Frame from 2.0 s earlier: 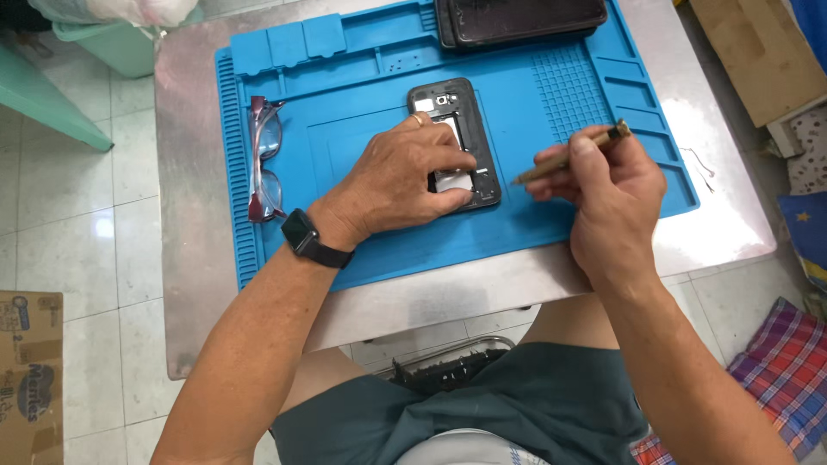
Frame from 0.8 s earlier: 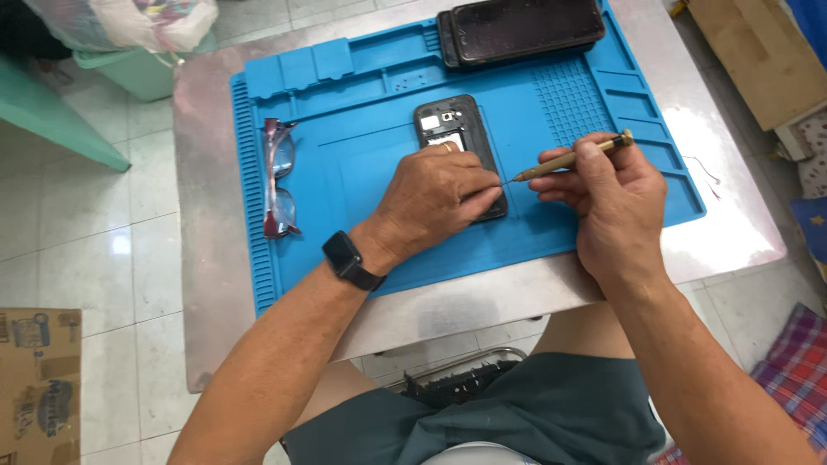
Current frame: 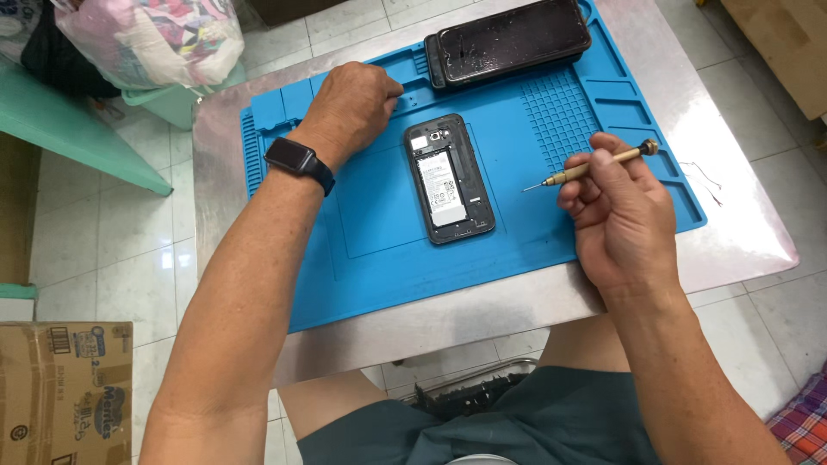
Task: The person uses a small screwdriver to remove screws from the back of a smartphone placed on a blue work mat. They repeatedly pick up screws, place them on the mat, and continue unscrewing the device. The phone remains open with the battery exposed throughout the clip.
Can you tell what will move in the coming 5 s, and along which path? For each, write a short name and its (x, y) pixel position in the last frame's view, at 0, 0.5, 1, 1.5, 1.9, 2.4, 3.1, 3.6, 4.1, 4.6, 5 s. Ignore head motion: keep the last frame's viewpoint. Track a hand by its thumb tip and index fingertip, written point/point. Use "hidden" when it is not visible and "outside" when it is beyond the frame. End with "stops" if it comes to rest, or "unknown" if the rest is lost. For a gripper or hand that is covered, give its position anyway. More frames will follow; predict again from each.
small gold precision screwdriver: (589, 167) (614, 161) (560, 186) (516, 195) (508, 198) (507, 188) (502, 185) (480, 182) (467, 186) (465, 181) hidden
left hand: (386, 99)/(373, 116) (398, 153)/(407, 152) (411, 181)/(410, 178) (424, 191)/(411, 165) (428, 191)/(412, 165) (428, 192)/(412, 165) (429, 193)/(412, 166) (426, 193)/(412, 165) (427, 192)/(414, 166) (417, 176)/(410, 132) (496, 193)/(502, 181)
right hand: (599, 154)/(595, 141) (646, 136)/(607, 144) (568, 158)/(559, 175) (500, 178)/(500, 200) (484, 184)/(490, 197) (485, 174)/(493, 194) (473, 179)/(484, 194) (461, 190)/(464, 190) (459, 201)/(453, 195) (451, 203)/(467, 207) (473, 211)/(492, 214)

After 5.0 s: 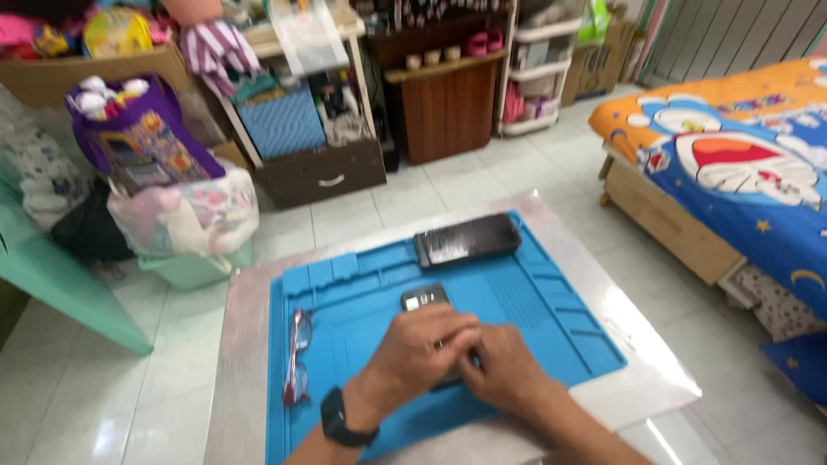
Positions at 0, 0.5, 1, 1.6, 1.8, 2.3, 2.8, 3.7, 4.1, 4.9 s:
left hand: (475, 333)/(478, 325) (477, 328)/(471, 325) (464, 321)/(461, 316) (466, 322)/(466, 315) (420, 343)/(442, 323) (457, 357)/(458, 368) (461, 356)/(446, 361) (448, 363)/(448, 366) (451, 363)/(450, 368) (455, 358)/(446, 359)
right hand: (456, 351)/(470, 354) (463, 348)/(469, 354) (456, 347)/(477, 357) (452, 342)/(452, 344) (452, 337)/(446, 330) (448, 341)/(441, 317) (444, 328)/(435, 324) (433, 338)/(425, 327) (433, 337)/(427, 323) (437, 332)/(431, 324)

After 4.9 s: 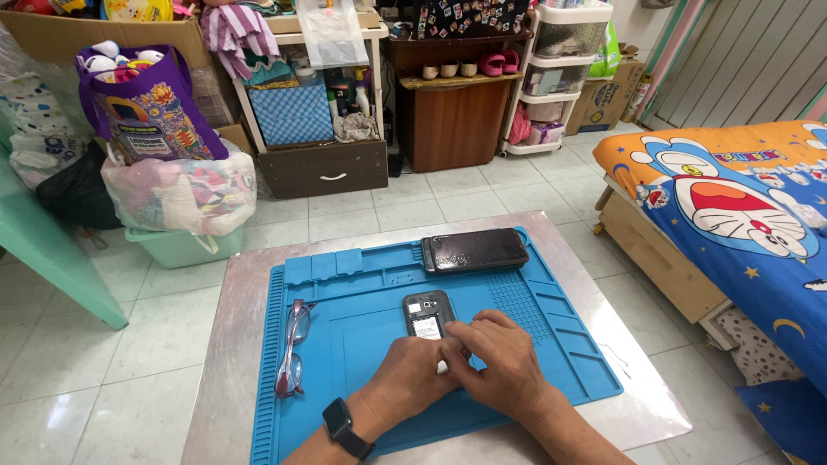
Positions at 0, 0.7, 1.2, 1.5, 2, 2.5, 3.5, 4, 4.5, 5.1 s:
small gold precision screwdriver: hidden hidden hidden hidden hidden hidden (481, 336) (450, 256) (426, 256) (489, 262)
left hand: (462, 368)/(453, 368) (463, 377)/(460, 362) (461, 371)/(454, 370) (460, 372)/(460, 372) (462, 370)/(453, 378) (454, 373)/(455, 373) (401, 337)/(426, 340) (390, 299)/(400, 272) (416, 271)/(417, 269) (391, 261)/(395, 269)
right hand: (451, 339)/(447, 331) (452, 344)/(447, 331) (453, 343)/(448, 329) (453, 343)/(450, 328) (449, 343)/(450, 332) (452, 345)/(446, 324) (475, 328)/(464, 306) (440, 252)/(439, 232) (428, 243)/(427, 221) (491, 242)/(494, 228)

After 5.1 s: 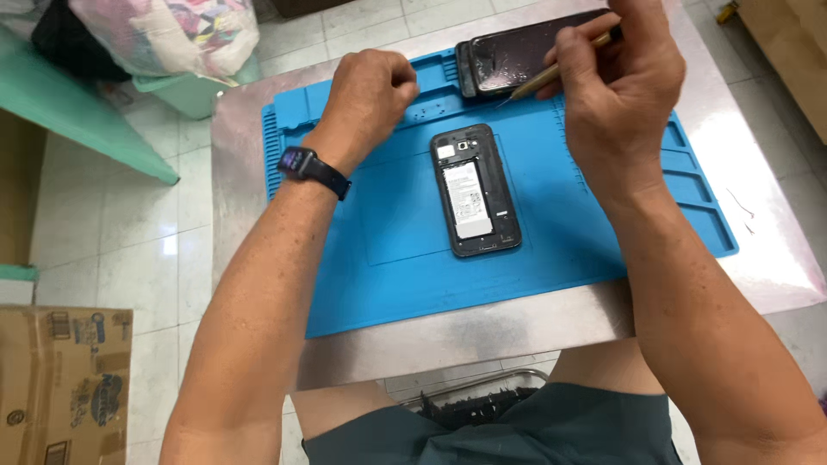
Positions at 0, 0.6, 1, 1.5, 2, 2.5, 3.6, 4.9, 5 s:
small gold precision screwdriver: (556, 71) (515, 191) (504, 224) (482, 235) hidden hidden hidden hidden (486, 214)
left hand: (405, 86)/(412, 98) (429, 182)/(440, 185) (455, 248)/(468, 219) (451, 238)/(469, 220) (484, 236)/(493, 240) (444, 223)/(463, 223) (456, 190)/(458, 202) (444, 194)/(464, 202) (444, 196)/(453, 205)
right hand: (565, 30)/outside (519, 145)/(501, 132) (518, 187)/(502, 188) (486, 213)/(467, 206) (479, 178)/(481, 186) (471, 183)/(474, 195) (481, 212)/(431, 202) (485, 192)/(474, 199) (485, 207)/(453, 199)

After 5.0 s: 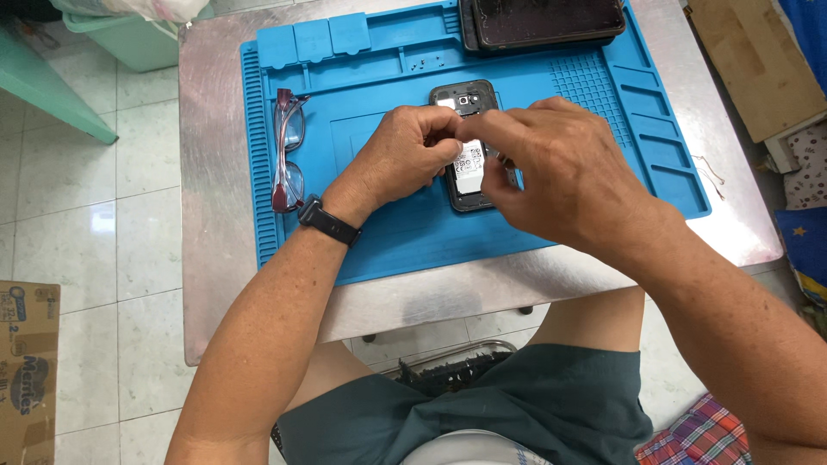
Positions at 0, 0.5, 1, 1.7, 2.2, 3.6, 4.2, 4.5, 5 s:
small gold precision screwdriver: (501, 159) (499, 154) hidden hidden (501, 173) (569, 52) (567, 71) (576, 52) (522, 139)
left hand: (449, 146)/(459, 155) (449, 147)/(477, 147) (452, 146)/(460, 156) (455, 151)/(470, 159) (455, 151)/(471, 157) (411, 53)/(399, 53) (416, 43)/(410, 69) (458, 60)/(452, 68) (453, 137)/(457, 135)
right hand: (499, 153)/(471, 140) (501, 161)/(443, 121) (497, 139)/(465, 137) (497, 136)/(470, 131) (507, 135)/(482, 116) (587, 24)/outside (581, 41)/(578, 16) (592, 15)/outside (532, 90)/(517, 68)

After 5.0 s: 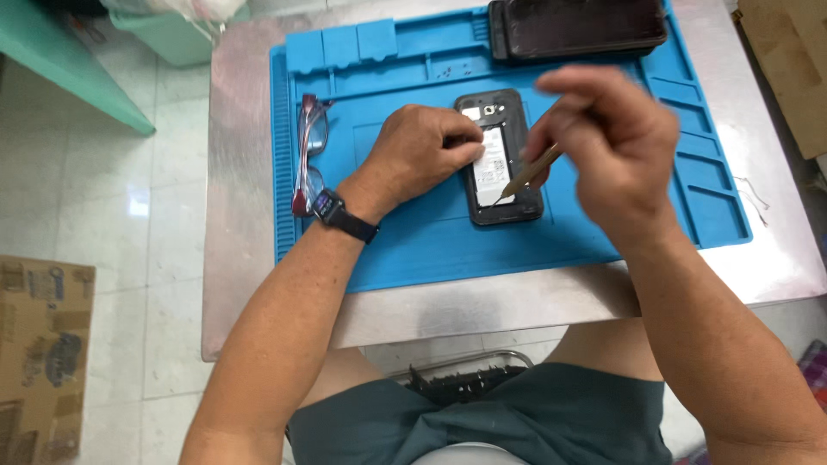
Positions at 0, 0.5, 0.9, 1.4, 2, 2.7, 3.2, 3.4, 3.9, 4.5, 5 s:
small gold precision screwdriver: (543, 159) (551, 143) (510, 184) (504, 188) (516, 145) (519, 117) hidden hidden hidden hidden hidden
left hand: (474, 149)/(477, 147) (476, 144)/(478, 148) (470, 149)/(480, 152) (470, 147)/(478, 151) (508, 77)/(494, 98) (507, 61)/(483, 70) (468, 149)/(474, 138) (469, 148)/(472, 153) (474, 157)/(479, 151) (466, 157)/(484, 153) (465, 155)/(486, 151)
right hand: (556, 109)/(541, 87) (575, 94)/(561, 72) (525, 137)/(504, 141) (523, 142)/(494, 151) (531, 111)/(492, 70) (538, 82)/(467, 21) (483, 179)/(449, 147) (485, 168)/(439, 108) (462, 165)/(442, 137) (482, 176)/(437, 145) (482, 175)/(435, 148)

